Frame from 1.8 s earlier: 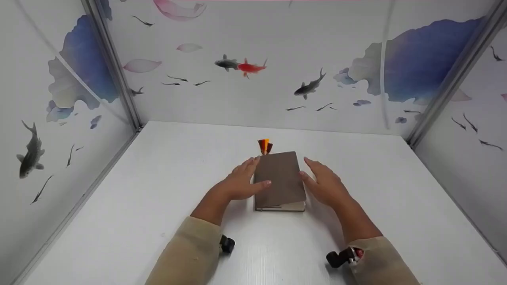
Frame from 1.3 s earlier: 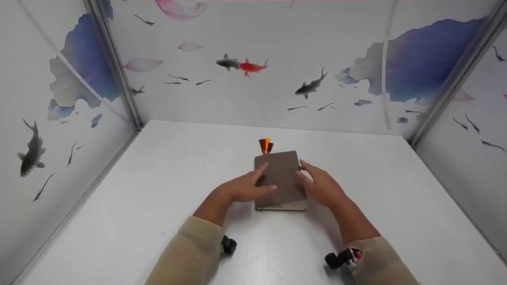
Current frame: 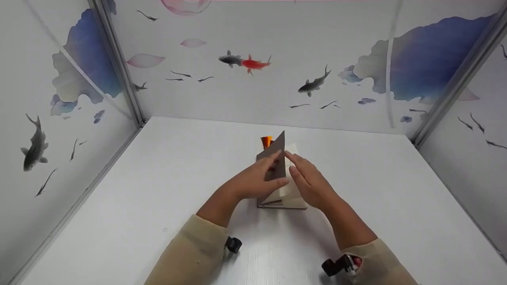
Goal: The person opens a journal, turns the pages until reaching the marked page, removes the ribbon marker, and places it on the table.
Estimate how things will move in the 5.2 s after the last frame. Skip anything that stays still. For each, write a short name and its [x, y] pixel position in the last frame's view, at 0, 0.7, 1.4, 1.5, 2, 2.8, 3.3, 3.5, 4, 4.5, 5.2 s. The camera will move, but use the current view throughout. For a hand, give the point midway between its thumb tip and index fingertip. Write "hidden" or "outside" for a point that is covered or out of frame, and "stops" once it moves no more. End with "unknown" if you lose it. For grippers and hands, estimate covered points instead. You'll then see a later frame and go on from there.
brown hardcover journal: [281, 176] [280, 177] [267, 178] [265, 178] [261, 179] stops
left hand: [288, 165] [276, 154] [257, 159] [254, 161] unknown
right hand: [290, 160] [293, 165] [291, 179] [291, 181] [289, 187] [288, 190] [285, 192] [286, 193] [293, 197] [297, 192] [298, 192]

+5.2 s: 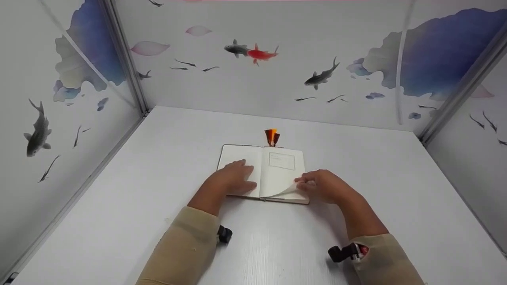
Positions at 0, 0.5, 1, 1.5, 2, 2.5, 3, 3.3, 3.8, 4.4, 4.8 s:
left hand: [258, 176] [274, 186] [276, 186] [275, 184] [274, 166] [274, 155] [271, 154] [268, 156] [258, 164] [258, 176] [257, 179]
right hand: [301, 187] [301, 185] [296, 175] [294, 173] [302, 163] [294, 176] [292, 183] unknown

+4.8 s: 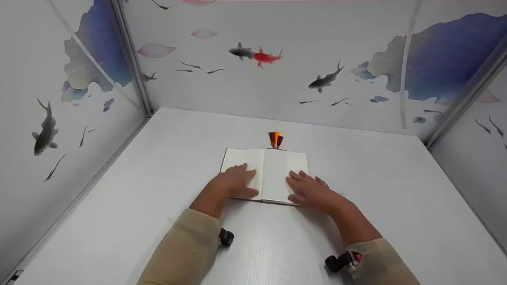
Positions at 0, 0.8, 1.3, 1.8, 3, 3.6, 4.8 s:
right hand: [290, 188] [285, 192] [292, 193] [294, 193] [296, 180] [290, 175] [296, 175]

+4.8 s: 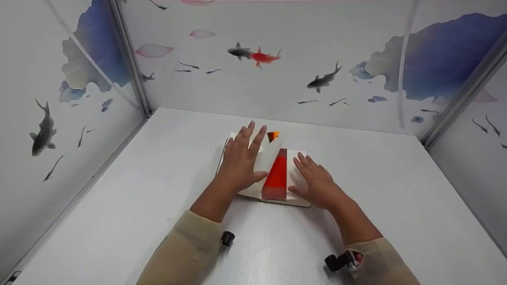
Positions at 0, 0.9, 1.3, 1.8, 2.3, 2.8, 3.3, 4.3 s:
red bookmark with dark tassel: [276, 175] [276, 175] [276, 175] [276, 175] [276, 175] [275, 170] [276, 171] [297, 176]
left hand: [270, 152] [260, 164] [259, 175] [257, 182] unknown
right hand: [294, 175] [295, 184] [294, 185] [294, 185] [292, 179] [270, 176] [268, 179] [286, 179]

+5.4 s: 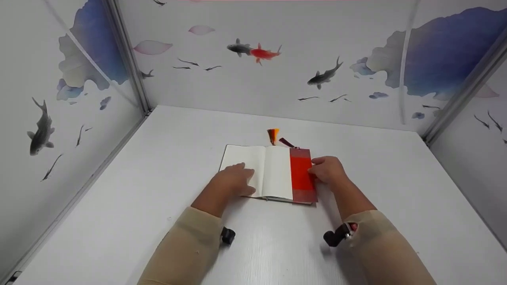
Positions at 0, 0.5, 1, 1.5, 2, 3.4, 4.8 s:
red bookmark with dark tassel: [303, 175] [310, 171] [321, 173] [322, 177] [322, 178] [321, 170] [321, 170]
right hand: [314, 166] [323, 162] [333, 165] [335, 168] [328, 164] [291, 187] [302, 189]

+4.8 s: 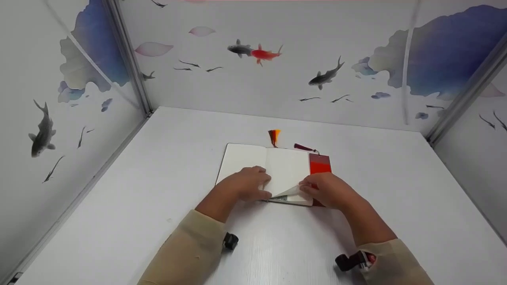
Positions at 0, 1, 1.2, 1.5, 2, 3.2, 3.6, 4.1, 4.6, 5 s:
left hand: [273, 187] [276, 189] [276, 188] [277, 177] [276, 164] [267, 167] [261, 173] [260, 176] unknown
right hand: [303, 191] [303, 177] [300, 173] [302, 168] [302, 171] [296, 188] [295, 189] [295, 189] [296, 192] [304, 192]

